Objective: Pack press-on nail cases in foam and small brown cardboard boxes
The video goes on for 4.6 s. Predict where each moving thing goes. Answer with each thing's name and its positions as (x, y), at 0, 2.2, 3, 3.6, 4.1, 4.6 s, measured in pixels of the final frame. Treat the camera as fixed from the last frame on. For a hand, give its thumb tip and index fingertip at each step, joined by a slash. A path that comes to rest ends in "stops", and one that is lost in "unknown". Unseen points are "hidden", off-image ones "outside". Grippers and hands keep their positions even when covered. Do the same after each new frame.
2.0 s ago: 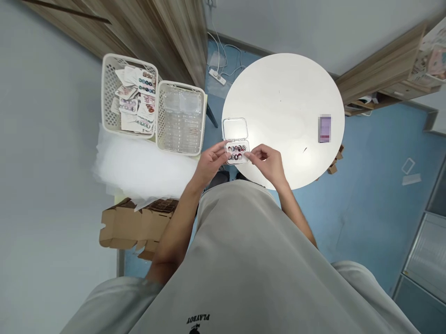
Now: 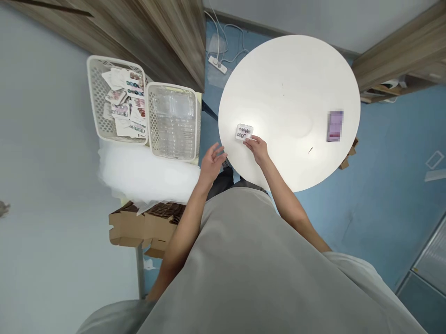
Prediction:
bunch of white foam sheets: hidden (206, 167) (271, 146) (280, 150) (285, 148) (282, 144)
left hand: (227, 153)/(219, 141) (256, 174)/(256, 163) (261, 166)/(255, 161) (273, 174)/(266, 172) (266, 160)/(261, 160) (266, 159)/(261, 161)
right hand: (244, 137)/(250, 136) (246, 151)/(242, 153) (294, 161)/(290, 164) (298, 171)/(294, 172) (290, 166)/(286, 168) unknown

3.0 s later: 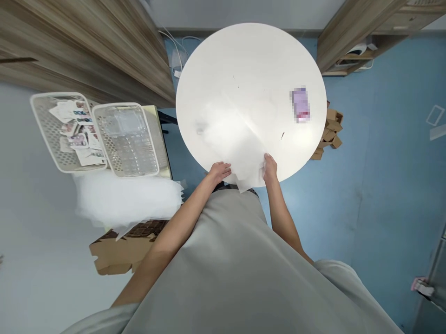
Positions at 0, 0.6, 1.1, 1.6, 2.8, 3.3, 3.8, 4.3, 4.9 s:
bunch of white foam sheets: (233, 141) (246, 142) (252, 139) (248, 136) (221, 134) (83, 165) (111, 203) (109, 205) hidden
left hand: (233, 163)/(228, 160) (249, 169)/(241, 168) (238, 156)/(234, 158) (238, 156)/(233, 159) (208, 126)/(215, 125) (85, 180)/(99, 172) (99, 217)/(94, 218) (118, 183)/(86, 180) (210, 136)/(205, 119)
right hand: (264, 151)/(263, 154) (274, 160)/(271, 162) (266, 157)/(264, 160) unknown

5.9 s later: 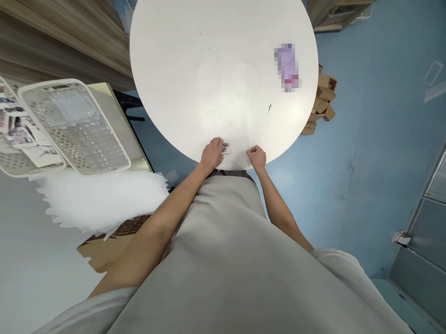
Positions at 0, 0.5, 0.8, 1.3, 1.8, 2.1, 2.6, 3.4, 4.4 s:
single white foam sheet: (224, 113) (226, 110) (222, 103) (223, 106) (221, 108) (218, 107) (215, 106) (215, 110) (208, 107)
left hand: (220, 155)/(224, 141) (221, 148)/(220, 145) (217, 147)/(218, 150) (214, 145)/(215, 148) (217, 141)/(211, 148) (220, 144)/(214, 148) (214, 147)/(212, 146) (210, 151)/(210, 151) (204, 127)/(202, 125)
right hand: (250, 151)/(250, 151) (229, 154)/(231, 156) (216, 156)/(217, 158) (226, 149)/(230, 148) (220, 145)/(228, 149) (220, 146)/(227, 149) (224, 149)/(227, 148) (229, 162)/(216, 148) (227, 157)/(216, 150)

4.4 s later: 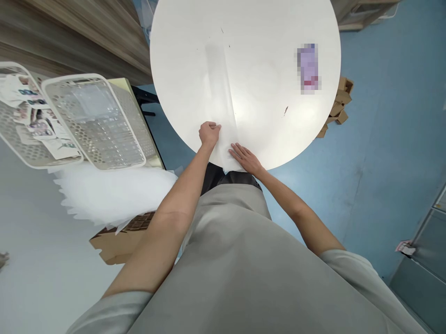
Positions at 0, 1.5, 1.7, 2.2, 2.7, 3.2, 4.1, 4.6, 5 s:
single white foam sheet: (222, 106) (216, 105) (216, 108) (215, 107) (220, 107) (220, 100) (222, 104) (228, 97) (228, 110)
left hand: (218, 126)/(216, 124) (225, 147)/(225, 146) (222, 140)/(221, 147) (224, 140)/(221, 135) (223, 140)/(225, 134) (226, 125)/(218, 120) (222, 128)/(222, 125) (221, 121)/(223, 107) (223, 134)/(227, 118)
right hand: (239, 158)/(228, 150) (229, 143)/(234, 143) (229, 137)/(236, 137) (231, 150)/(225, 136) (226, 139)/(228, 135) (226, 124)/(229, 117) (227, 127)/(229, 125) (228, 115)/(226, 111) (228, 134)/(226, 120)

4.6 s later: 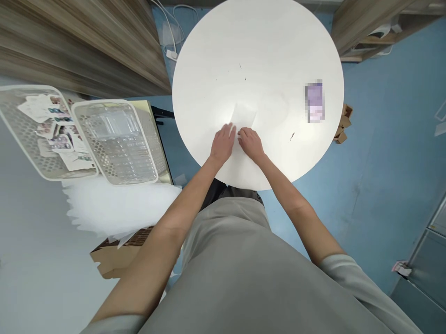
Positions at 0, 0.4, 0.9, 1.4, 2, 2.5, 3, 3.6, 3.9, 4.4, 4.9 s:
single white foam sheet: (241, 122) (239, 133) (239, 133) (236, 134) (232, 131) (208, 120) (196, 105) stops
brown cardboard box blank: (117, 259) (117, 259) (117, 259) (117, 259) (117, 259) (117, 259) (117, 259) (117, 259) (117, 259) (133, 265) (131, 267)
left hand: (232, 143)/(235, 129) (233, 154)/(237, 139) (232, 140)/(229, 146) (228, 144)/(225, 145) (227, 138)/(227, 132) (206, 129)/(204, 120) (195, 115)/(193, 106) (193, 174)/(192, 168) (189, 220)/(189, 214) (167, 249)/(159, 248) (166, 252)/(165, 246)
right hand: (239, 138)/(237, 133) (238, 154)/(237, 141) (239, 141)/(242, 139) (235, 142)/(235, 133) (234, 137)/(236, 137) (207, 122)/(207, 126) (201, 111)/(205, 108) (212, 145)/(212, 142) (209, 178)/(208, 177) (187, 227)/(189, 220) (190, 244)/(192, 238)

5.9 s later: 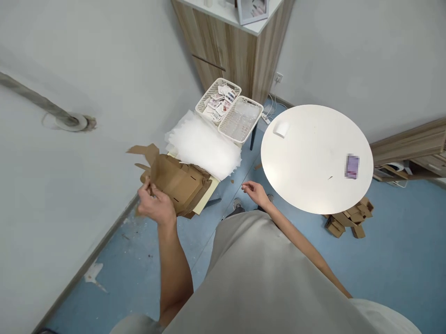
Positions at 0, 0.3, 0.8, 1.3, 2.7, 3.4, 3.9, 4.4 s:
brown cardboard box blank: (155, 172) (208, 123) (313, 157) (305, 165) (298, 169) stops
left hand: (153, 186)/(150, 178) (227, 164)/(227, 146) (303, 173)/(315, 174) (298, 178)/(300, 171) (288, 164)/(289, 163) (289, 169)/(286, 168) (284, 171)/(284, 170) (284, 171)/(284, 170)
right hand: (243, 186)/(241, 187) (277, 168)/(271, 170) (327, 173)/(320, 174) (310, 176)/(311, 174) (294, 188)/(305, 170) (299, 184)/(303, 168) (296, 184)/(301, 168) (314, 184)/(314, 182)

